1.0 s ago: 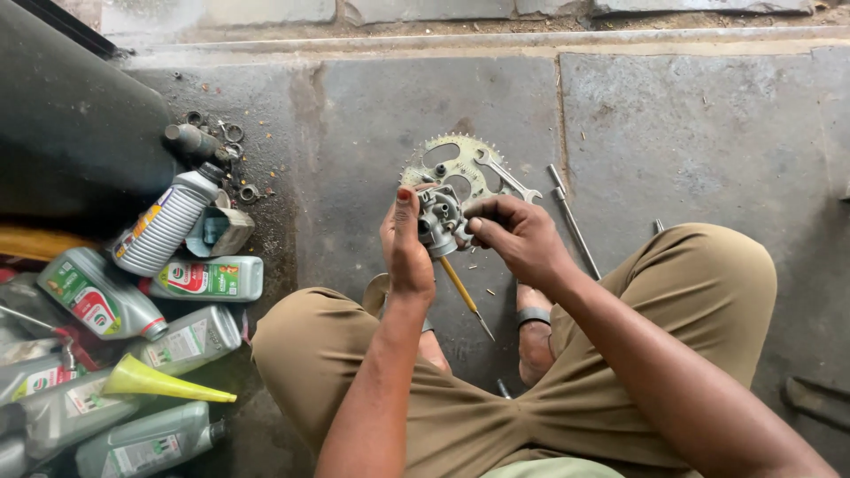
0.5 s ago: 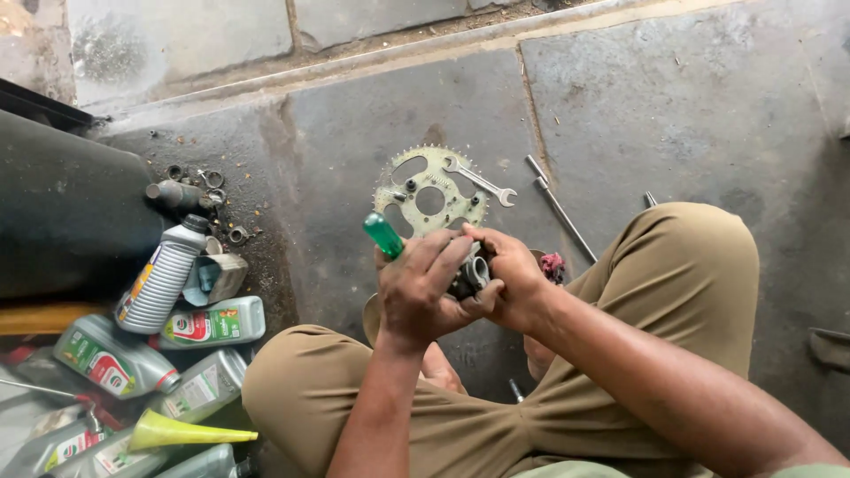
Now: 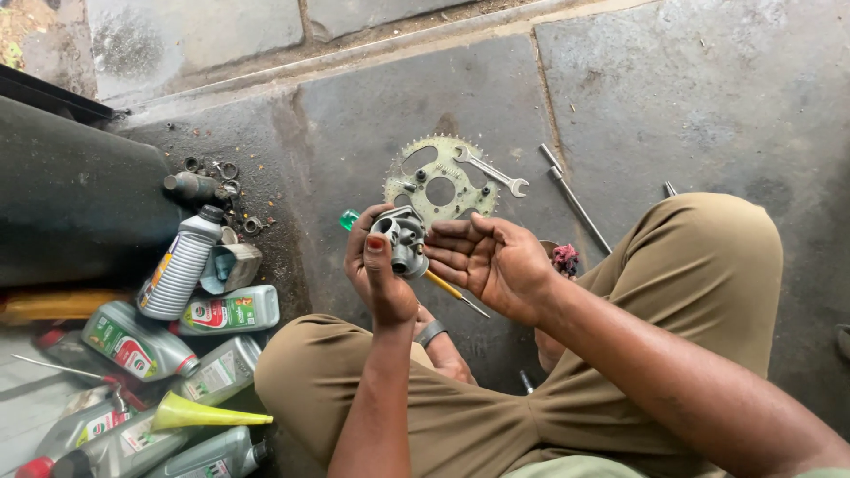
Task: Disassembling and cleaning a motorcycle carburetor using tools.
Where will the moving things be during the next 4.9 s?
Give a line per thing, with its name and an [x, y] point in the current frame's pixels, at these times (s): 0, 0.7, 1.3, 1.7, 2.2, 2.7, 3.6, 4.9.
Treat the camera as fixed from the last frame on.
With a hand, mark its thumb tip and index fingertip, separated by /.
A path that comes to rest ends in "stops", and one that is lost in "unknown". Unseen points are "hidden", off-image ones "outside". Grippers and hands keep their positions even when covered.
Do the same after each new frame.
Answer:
metal carburetor body: [401, 243] [411, 258] [364, 240] [350, 241] [343, 241] [360, 240] [470, 250] [384, 238]
green-handled screwdriver with yellow shaft: [428, 274] [337, 262] [350, 262] [327, 269] [326, 273] [344, 270] [399, 234] [603, 186]
left hand: [375, 239]/[389, 209] [444, 257]/[403, 233] [365, 231]/[354, 212] [349, 230]/[342, 212] [347, 229]/[340, 213] [356, 224]/[358, 209] [503, 256]/[472, 224] [333, 230]/[375, 208]
right hand: [479, 211]/[435, 229] [493, 216]/[472, 226] [450, 243]/[447, 231] [434, 223]/[427, 225] [438, 227]/[436, 228] [445, 207]/[436, 199] [486, 206]/[464, 230] [532, 204]/[531, 186]

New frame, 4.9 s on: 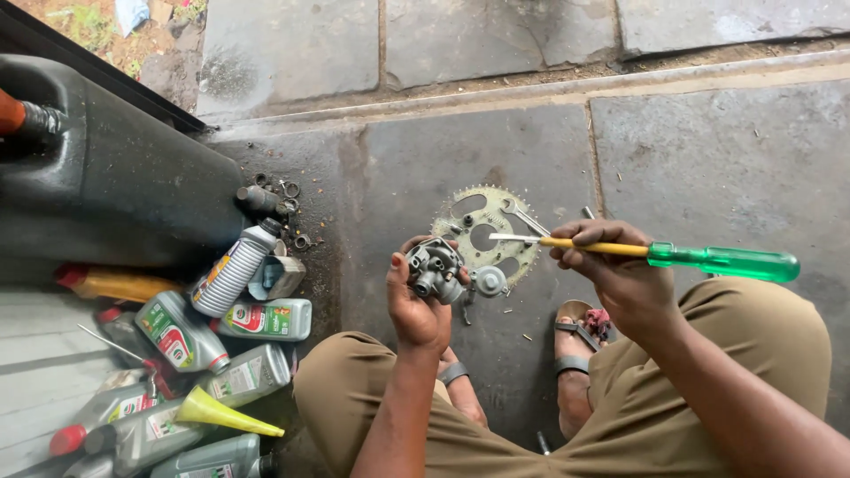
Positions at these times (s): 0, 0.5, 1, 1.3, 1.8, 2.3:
metal carburetor body: [434, 270] [442, 271] [433, 269] [433, 268] [460, 275] [481, 266]
green-handled screwdriver with yellow shaft: [647, 252] [626, 280] [654, 229] [629, 219] [571, 258] [540, 276]
left hand: [392, 255]/[430, 241] [408, 258]/[436, 241] [394, 253]/[423, 250] [395, 249]/[425, 248] [423, 250]/[461, 250] [464, 257]/[470, 243]
right hand: [576, 259]/[577, 243] [545, 289]/[547, 273] [595, 226]/[586, 223] [592, 225]/[579, 222] [552, 261]/[550, 256] [511, 280]/[511, 281]

